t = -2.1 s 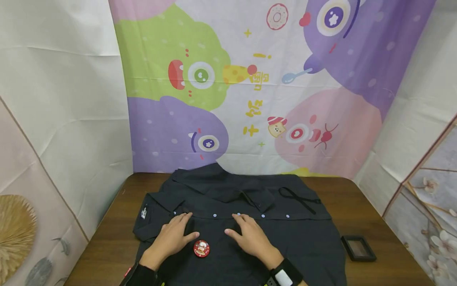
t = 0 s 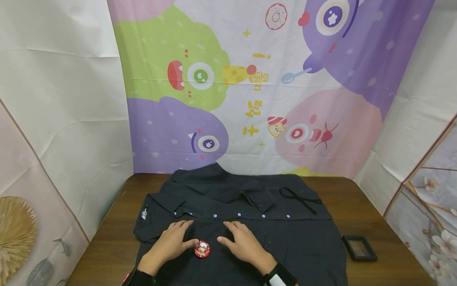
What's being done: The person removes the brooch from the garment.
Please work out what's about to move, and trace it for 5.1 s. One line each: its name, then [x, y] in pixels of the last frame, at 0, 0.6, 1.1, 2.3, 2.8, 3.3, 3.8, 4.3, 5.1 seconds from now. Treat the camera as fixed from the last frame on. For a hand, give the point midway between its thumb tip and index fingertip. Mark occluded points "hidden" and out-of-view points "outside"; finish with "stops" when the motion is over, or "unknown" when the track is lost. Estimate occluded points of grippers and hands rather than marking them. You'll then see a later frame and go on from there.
left hand: [195, 227] [197, 229] [197, 232] [197, 237] [197, 237] [197, 239] [198, 240] [197, 243] [198, 246]
right hand: [219, 225] [216, 229] [213, 231] [208, 235] [204, 236] [202, 239] [200, 241] [200, 244] [200, 246]

